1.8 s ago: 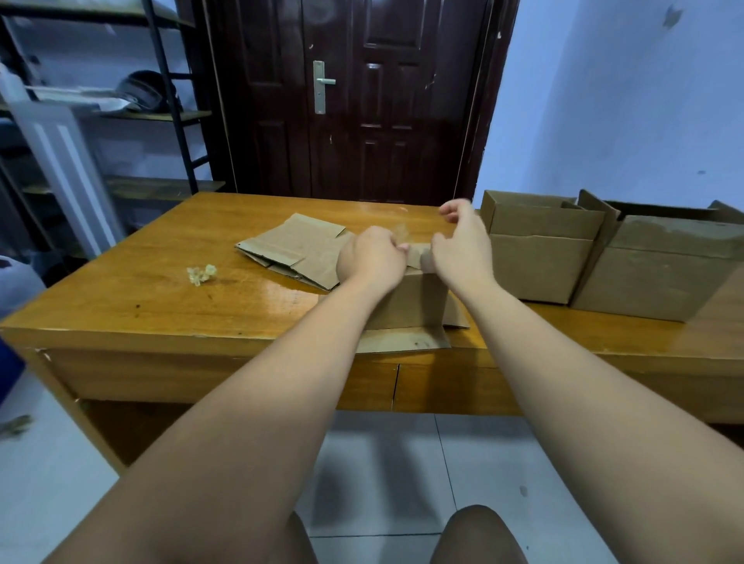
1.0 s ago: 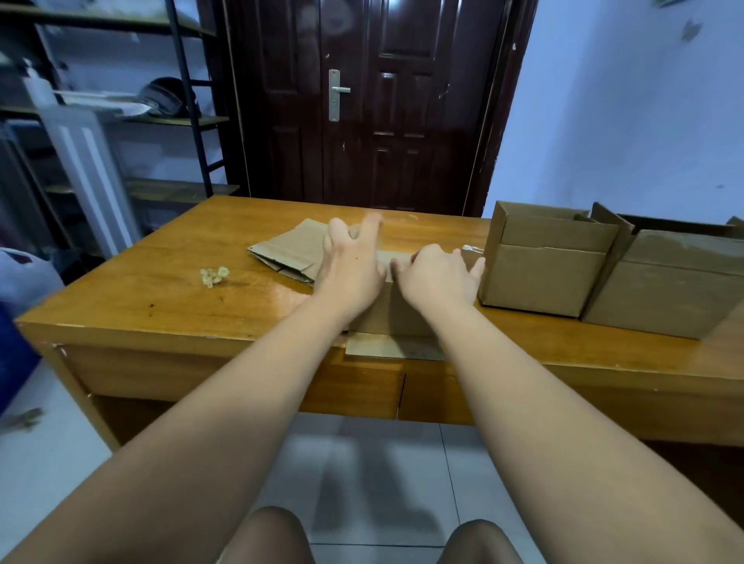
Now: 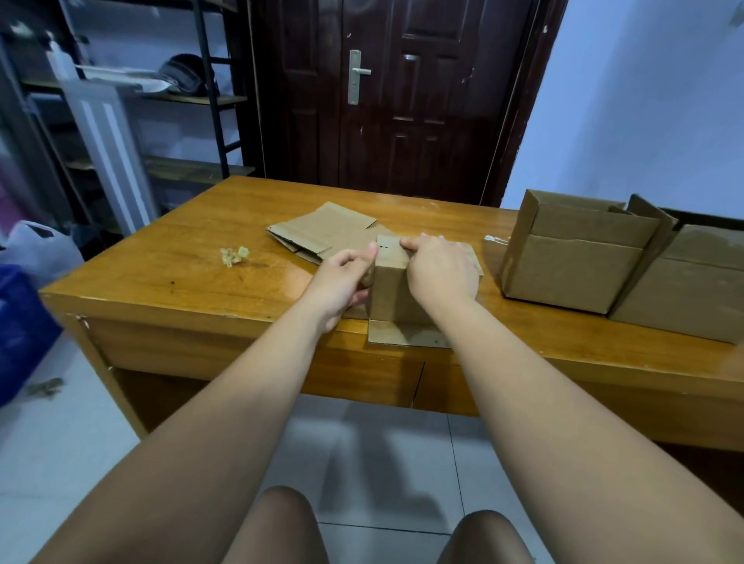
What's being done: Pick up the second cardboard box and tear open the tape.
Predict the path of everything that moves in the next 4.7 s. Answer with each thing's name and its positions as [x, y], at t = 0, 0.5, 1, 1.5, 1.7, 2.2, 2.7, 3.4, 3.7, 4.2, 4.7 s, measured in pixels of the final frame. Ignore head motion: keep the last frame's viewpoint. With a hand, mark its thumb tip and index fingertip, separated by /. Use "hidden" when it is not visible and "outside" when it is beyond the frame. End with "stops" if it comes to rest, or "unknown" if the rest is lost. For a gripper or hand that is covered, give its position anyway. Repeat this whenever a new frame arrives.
left hand: [375, 246]/[380, 260] [360, 254]/[365, 269] [325, 261]/[342, 256] [326, 264]/[340, 269] [337, 271]/[353, 270] [341, 261]/[334, 277] [322, 269]/[324, 250] [302, 244]/[295, 228] [248, 207]/[249, 220] [261, 259]/[253, 249] [297, 226]/[294, 226]
right hand: [431, 246]/[406, 230] [432, 246]/[410, 227] [427, 246]/[408, 228] [427, 248]/[409, 227] [427, 247]/[410, 227] [427, 246]/[411, 225] [426, 247]/[409, 227] [388, 243]/[411, 242] [396, 246]/[412, 244] stops

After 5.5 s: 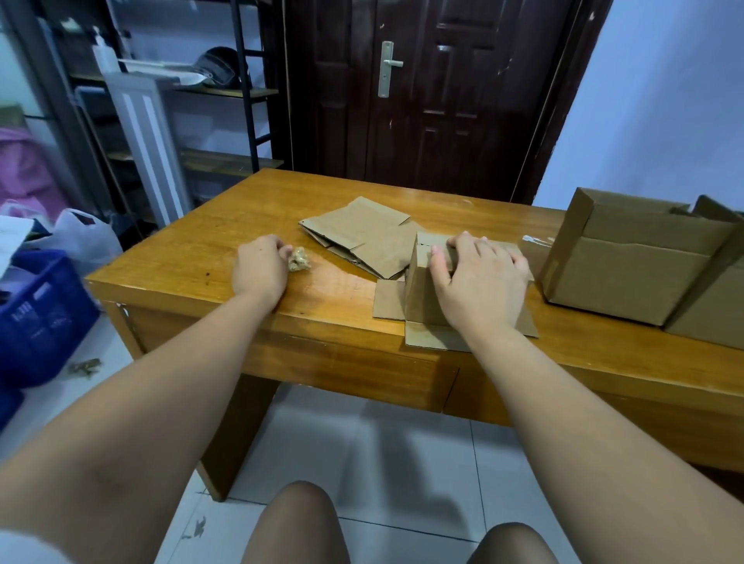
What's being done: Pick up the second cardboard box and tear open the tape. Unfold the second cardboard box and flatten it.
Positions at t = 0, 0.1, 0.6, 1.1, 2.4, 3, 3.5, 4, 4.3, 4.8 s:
small cardboard box: [435, 292] [435, 294] [436, 291] [457, 289] [465, 288] [465, 272] [469, 250] [470, 242] [465, 239] [450, 243]
flattened cardboard box: [363, 235] [363, 235] [363, 235] [363, 235] [363, 235] [363, 235] [363, 235] [359, 221] [366, 236] [392, 255]
crumpled tape ball: [298, 259] [294, 257] [277, 261] stops
left hand: [288, 244]/[282, 253] [280, 245]/[275, 251] [374, 209]/[380, 201] [458, 254]/[429, 218] [464, 266]/[445, 235] [427, 258]/[429, 244] [403, 248]/[412, 258] [371, 258]/[363, 240] [410, 283]/[409, 266] [400, 277]/[403, 281]
right hand: [439, 244]/[450, 246] [438, 246]/[451, 247] [438, 243]/[454, 248] [488, 237]/[515, 219] [526, 232]/[521, 222] [492, 283]/[551, 242] [519, 268]/[524, 263] [511, 268]/[519, 267] [515, 262]/[513, 268] [506, 261]/[512, 272]

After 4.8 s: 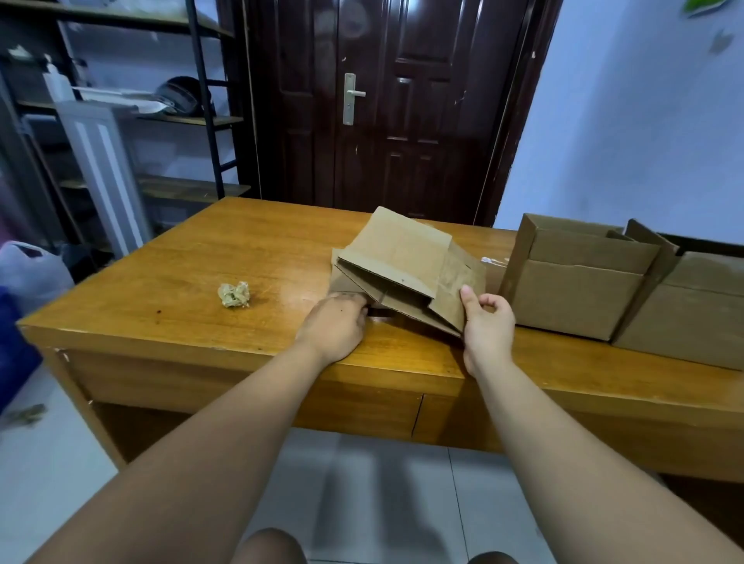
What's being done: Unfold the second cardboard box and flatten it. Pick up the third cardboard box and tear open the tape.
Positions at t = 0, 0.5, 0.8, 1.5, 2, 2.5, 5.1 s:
small cardboard box: [409, 270] [398, 273] [396, 281] [377, 268] [374, 278] [374, 277] [385, 239]
flattened cardboard box: [351, 285] [375, 307] [390, 313] [380, 308] [372, 308] [372, 306] [337, 269]
medium cardboard box: [575, 277] [575, 277] [575, 277] [575, 277] [575, 277] [575, 277] [452, 281]
left hand: [362, 306]/[366, 309] [326, 269]/[312, 255] [377, 309]/[358, 285] [361, 304]/[351, 269] [373, 310]/[365, 284] [368, 305]/[369, 285] [368, 269]/[390, 271]
right hand: [463, 286]/[470, 296] [439, 290]/[435, 286] [421, 293]/[427, 288] [405, 305]/[414, 283] [386, 317]/[403, 293] [402, 306]/[406, 289] [477, 290]/[477, 298]

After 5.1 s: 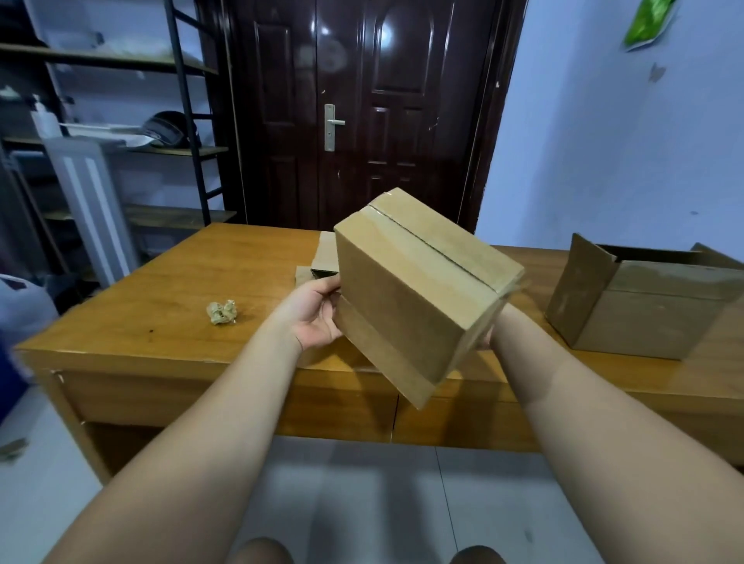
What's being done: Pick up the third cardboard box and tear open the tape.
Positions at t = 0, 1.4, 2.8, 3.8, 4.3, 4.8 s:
medium cardboard box: [421, 291] [423, 338] [425, 325] stops
clear tape strip: [432, 247] [416, 286] [433, 283] [376, 277] [372, 281] [360, 275]
left hand: [342, 282]/[361, 283] [372, 275]/[368, 288] [410, 269]/[370, 280] [365, 290]/[381, 289] [362, 287]/[370, 293] [341, 267]/[349, 267]
right hand: [441, 297]/[439, 304] [485, 330]/[480, 329] [464, 268]/[472, 281] [405, 268]/[393, 269] [403, 265]/[395, 268] [388, 268]/[388, 265]

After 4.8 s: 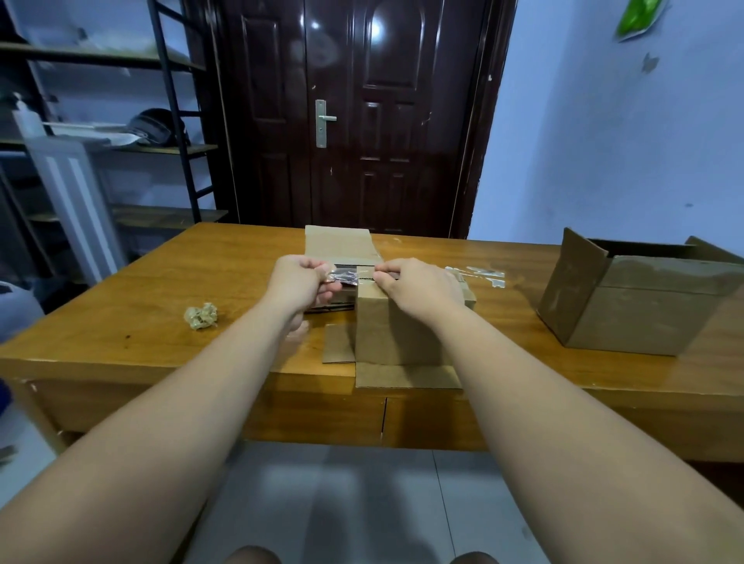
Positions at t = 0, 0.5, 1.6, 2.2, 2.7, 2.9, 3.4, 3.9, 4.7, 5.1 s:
medium cardboard box: [407, 326] [409, 325] [407, 326] [412, 325] [422, 332] [425, 333] [430, 329] stops
clear tape strip: [345, 274] [376, 263] [390, 279] [433, 264] [422, 274] [421, 276] [465, 280] [462, 277] [474, 288] [489, 313]
left hand: [325, 267]/[333, 266] [366, 245]/[371, 237] [360, 277]/[374, 262] [363, 275]/[375, 257] [413, 274]/[408, 278] [414, 275]/[410, 276] [417, 276]/[418, 271] [416, 277]/[419, 276] stops
right hand: [373, 268]/[374, 264] [394, 273]/[392, 272] [400, 267]/[396, 287] [464, 228]/[441, 245] [424, 268]/[418, 256] [425, 263]/[429, 265] [479, 278]/[473, 282] [466, 268]/[455, 287] [483, 291]/[468, 299] [504, 312]/[496, 308]

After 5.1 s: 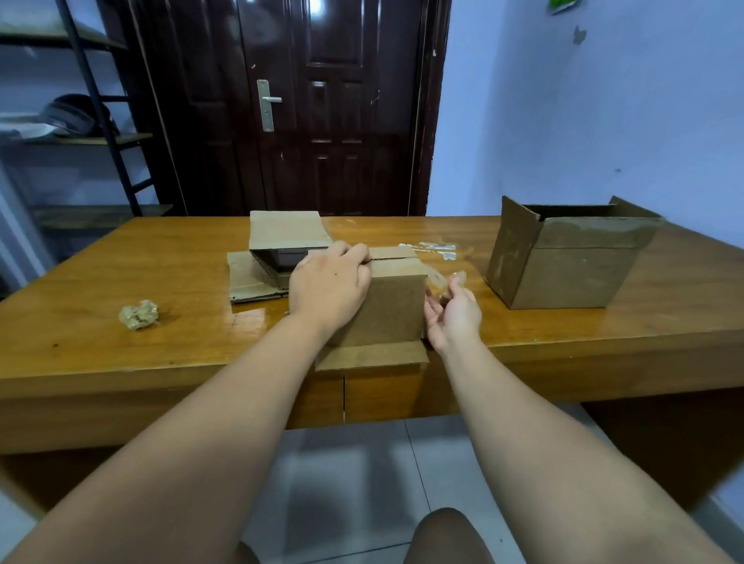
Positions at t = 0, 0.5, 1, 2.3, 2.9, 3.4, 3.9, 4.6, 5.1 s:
crumpled tape ball: [139, 314] [139, 314] [139, 314] [139, 314] [139, 314] [139, 314] [148, 308] [158, 301] [156, 301]
medium cardboard box: [381, 307] [381, 305] [381, 305] [376, 310] [373, 307] [347, 308] [337, 308] stops
clear tape strip: [437, 283] [438, 260] hidden hidden [353, 227] hidden hidden hidden hidden
left hand: [358, 254]/[363, 255] [357, 254]/[363, 253] [357, 254]/[363, 252] [359, 255]/[357, 251] [360, 241]/[347, 207] [301, 228]/[313, 232] [158, 281]/[168, 267] [149, 300]/[150, 296] [154, 305]/[156, 292]
right hand: [450, 280]/[443, 277] [451, 261]/[437, 262] [430, 228]/[420, 248] [357, 194]/[358, 242] [344, 229]/[358, 239] [326, 242]/[331, 246] [304, 244]/[311, 242] stops

